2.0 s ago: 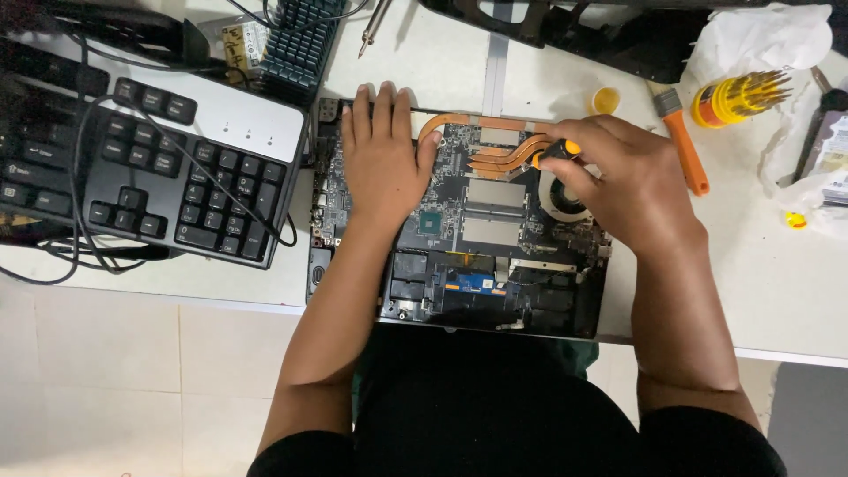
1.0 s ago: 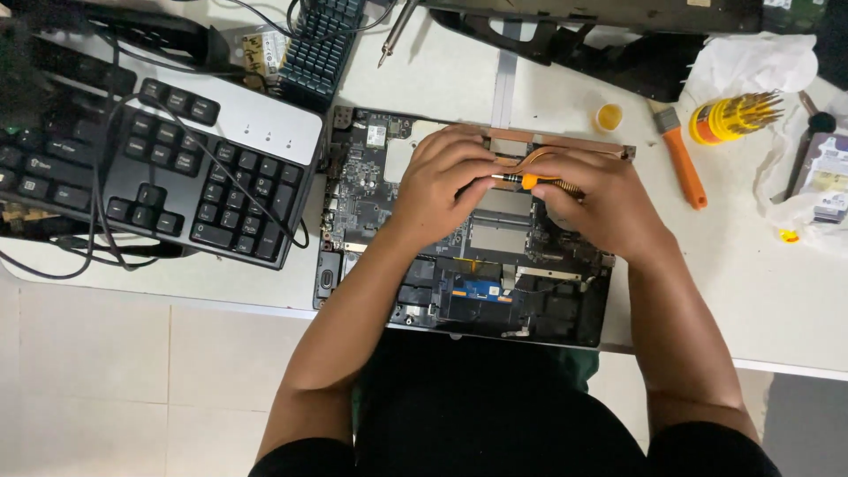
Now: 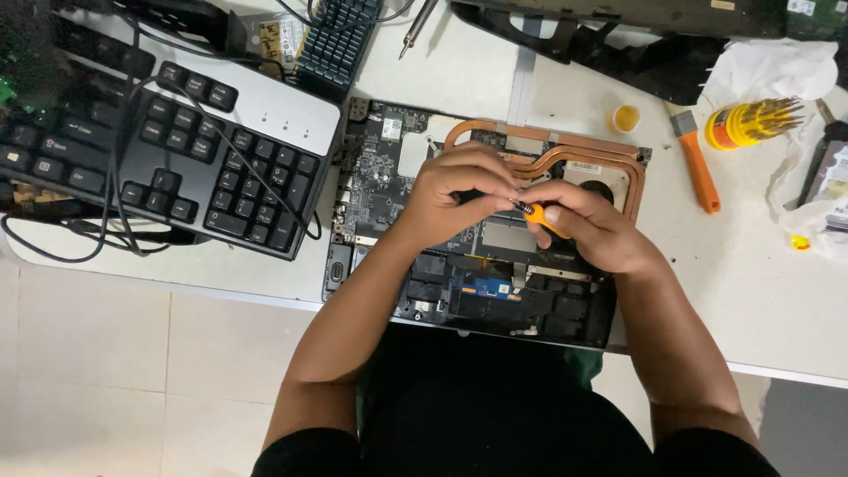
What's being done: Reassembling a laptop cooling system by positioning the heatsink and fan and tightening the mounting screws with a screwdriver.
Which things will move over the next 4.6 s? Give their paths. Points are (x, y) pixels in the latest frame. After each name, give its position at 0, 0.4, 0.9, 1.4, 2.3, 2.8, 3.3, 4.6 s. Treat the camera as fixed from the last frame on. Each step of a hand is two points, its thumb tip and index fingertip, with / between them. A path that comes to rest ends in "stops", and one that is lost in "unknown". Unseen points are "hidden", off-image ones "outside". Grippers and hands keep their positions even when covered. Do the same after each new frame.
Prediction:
orange and black screwdriver: (541, 217) (556, 222) (678, 178) (674, 183) (640, 182) (627, 187) (622, 191) hidden
metal screwdriver bit: (520, 200) (523, 212) (675, 143) (629, 165) (587, 200) (584, 196) (580, 197) hidden
left hand: (517, 201)/(521, 197) (514, 200)/(516, 200) (468, 132)/(456, 94) (486, 136)/(486, 114) (504, 149)/(507, 134) (508, 146)/(510, 133) (507, 147)/(508, 135) (611, 220)/(633, 207)
right hand: (551, 210)/(518, 198) (551, 221)/(529, 205) (666, 193)/(683, 146) (697, 174)/(708, 182) (638, 193)/(648, 177) (622, 199)/(636, 181) (619, 203)/(627, 180) (594, 216)/(594, 211)

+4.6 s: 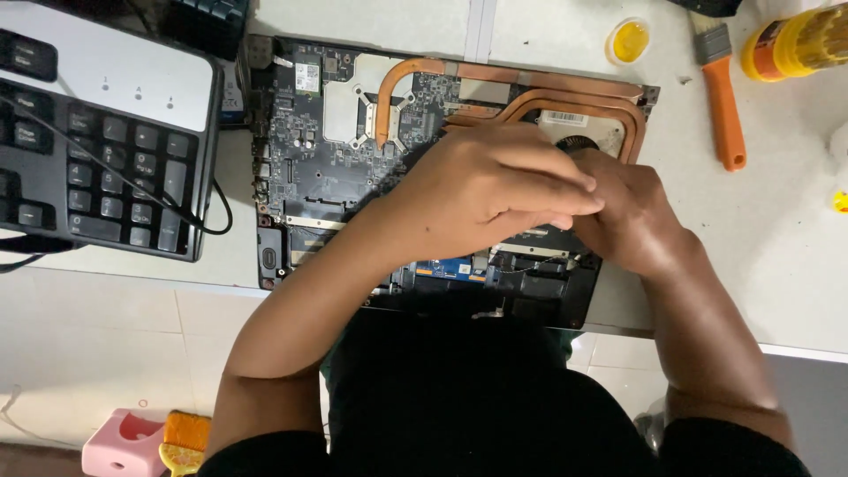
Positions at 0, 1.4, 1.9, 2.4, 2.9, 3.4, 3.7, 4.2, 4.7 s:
left hand: (574, 211)/(599, 203) (578, 203)/(618, 218) (586, 201)/(598, 204) (578, 220)/(614, 223) (604, 207)/(619, 220) (579, 192)/(632, 202) (607, 213)/(612, 200) (579, 195)/(624, 186) (589, 199)/(626, 215)
right hand: (570, 185)/(569, 180) (555, 182)/(570, 189) (554, 178)/(588, 181) (561, 176)/(583, 197) (580, 172)/(597, 174) (569, 169)/(593, 168) (560, 159)/(583, 165) (564, 176)/(580, 164) (574, 180)/(591, 179)

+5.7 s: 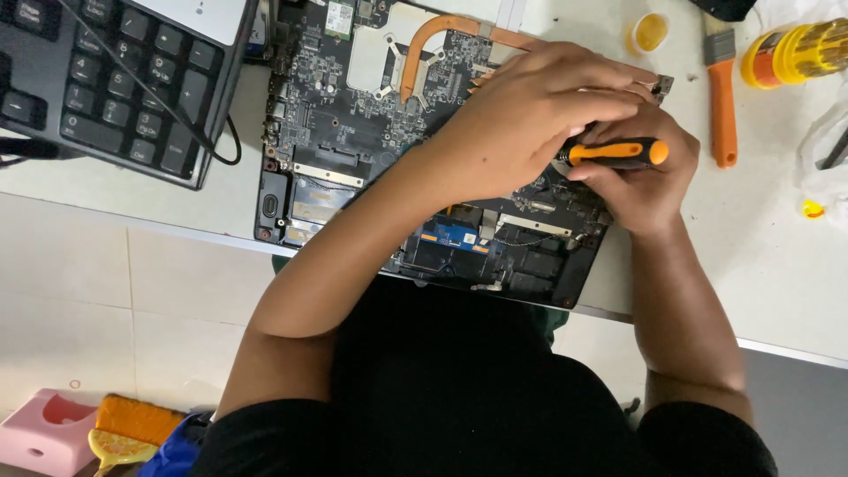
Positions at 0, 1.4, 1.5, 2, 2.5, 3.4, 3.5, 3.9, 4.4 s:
orange and black screwdriver: (615, 152) (650, 149) (672, 142) (600, 173) outside (816, 98) outside outside outside
yellow screwdriver bit holder: (792, 57) (792, 57) (792, 57) (792, 57) (792, 57) (792, 57) (792, 57) (839, 41) outside
left hand: (577, 119)/(635, 109) (577, 139)/(563, 133) (573, 137)/(561, 134) (562, 152)/(581, 116) (573, 151)/(592, 94) (559, 154)/(584, 111) (558, 155)/(582, 112) stops
right hand: (569, 171)/(602, 142) (605, 159)/(653, 134) (642, 146)/(678, 131) (595, 150)/(582, 156) outside outside outside (789, 46)/outside outside

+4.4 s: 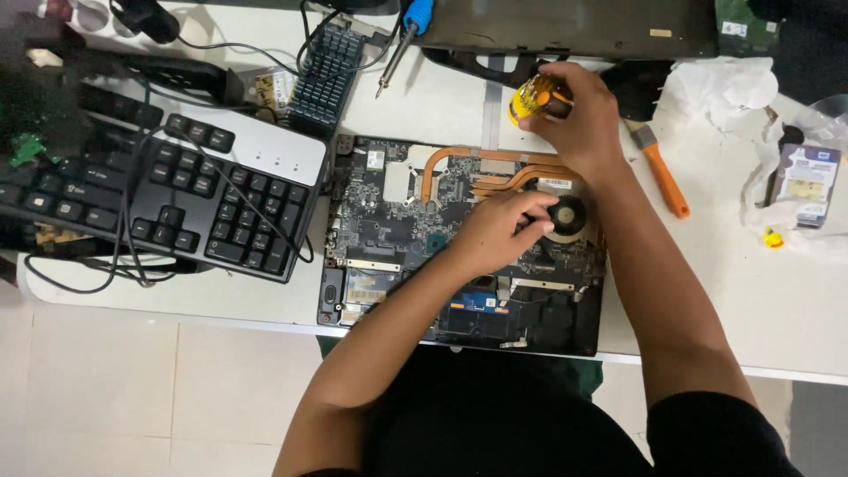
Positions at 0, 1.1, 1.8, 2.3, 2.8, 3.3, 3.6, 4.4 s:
orange and black screwdriver: (559, 98) (657, 135) (699, 229) (685, 230) (690, 232) (680, 238) (670, 245) (665, 264)
yellow screwdriver bit holder: (535, 101) (535, 134) (606, 210) (574, 216) (561, 222) (564, 225) (566, 224) (569, 233)
left hand: (549, 226)/(557, 201) (554, 153)/(544, 97) (600, 253)/(587, 171) (614, 248)/(588, 173) (603, 252)/(559, 182) (602, 245)/(571, 185) (600, 243)/(573, 190) (595, 235)/(584, 199)
right hand: (522, 125)/(545, 68) (613, 118)/(603, 109) (610, 241)/(638, 155) (614, 226)/(618, 175) (614, 242)/(624, 190) (609, 245)/(617, 204) (605, 246)/(605, 218) (601, 254)/(596, 242)

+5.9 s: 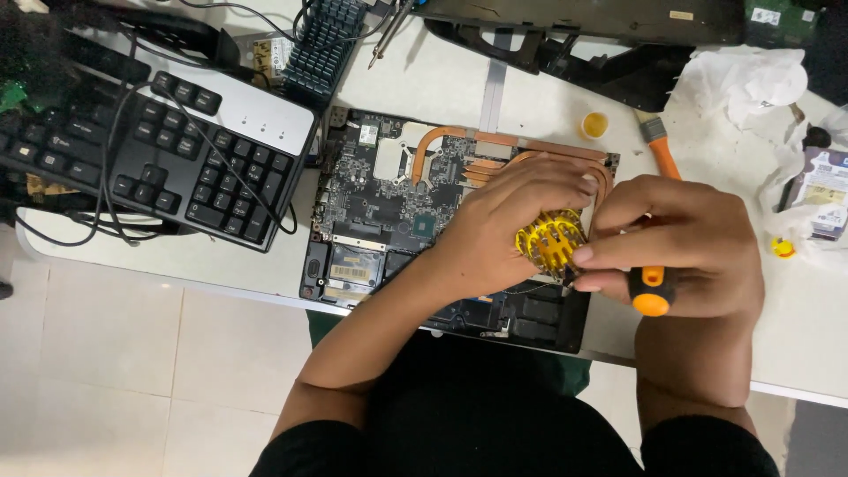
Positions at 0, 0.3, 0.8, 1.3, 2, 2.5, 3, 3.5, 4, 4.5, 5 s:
orange and black screwdriver: (651, 288) (657, 262) (660, 244) (659, 243) (646, 225) (645, 229) (645, 236) (647, 252) stops
yellow screwdriver bit holder: (551, 241) (553, 240) (554, 228) (552, 218) (556, 195) (567, 205) (568, 211) (552, 186) (546, 186) stops
left hand: (588, 243)/(587, 199) (581, 248)/(581, 202) (584, 262)/(578, 189) (587, 271)/(586, 168) (565, 243)/(544, 144) (580, 260)/(561, 155) (561, 245)/(558, 166) (559, 234)/(539, 149) (558, 233)/(531, 148) (557, 219)/(530, 150) (555, 213)/(527, 149)
right hand: (580, 285)/(581, 255) (585, 263)/(581, 223) (583, 255)/(584, 199) (584, 250)/(592, 186) (583, 250)/(602, 148) (583, 246)/(613, 141) (580, 244)/(610, 157) (570, 223)/(618, 202) (570, 219)/(592, 200) (591, 217)/(595, 207) (609, 209)/(593, 202)

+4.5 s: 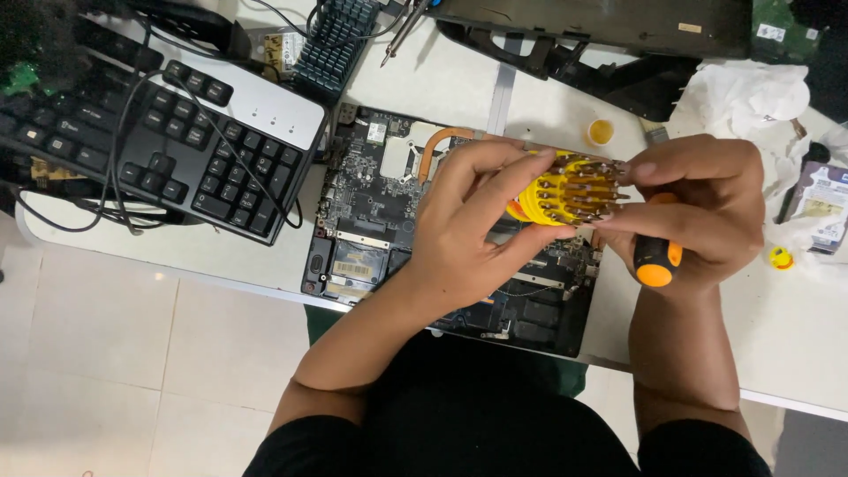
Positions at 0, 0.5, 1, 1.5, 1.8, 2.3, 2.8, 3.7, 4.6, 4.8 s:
orange and black screwdriver: (657, 252) (654, 254) (629, 259) (689, 258) (809, 240) (776, 205) (674, 229) (665, 207) (651, 226) (644, 234)
yellow screwdriver bit holder: (563, 189) (562, 187) (553, 186) (539, 178) (519, 113) (564, 86) (566, 95) stops
metal screwdriver bit: hidden hidden hidden (600, 215) (702, 190) (675, 170) (599, 196) (557, 173) (558, 178) (558, 182)
left hand: (568, 222)/(546, 153) (566, 217)/(543, 152) (560, 216)/(540, 155) (552, 208)/(531, 135) (537, 142)/(521, 84) (569, 114)/(564, 42) (593, 197)/(611, 167) (542, 175)/(536, 163) (545, 183)/(541, 168) (548, 185)/(542, 172)
right hand: (601, 222)/(606, 212) (620, 214)/(604, 207) (633, 207)/(593, 203) (633, 208)/(629, 214) (725, 165)/(751, 187) (689, 156)/(723, 148) (600, 203)/(651, 174) (667, 211)/(652, 174) (628, 218)/(645, 198) (624, 227)/(644, 210)

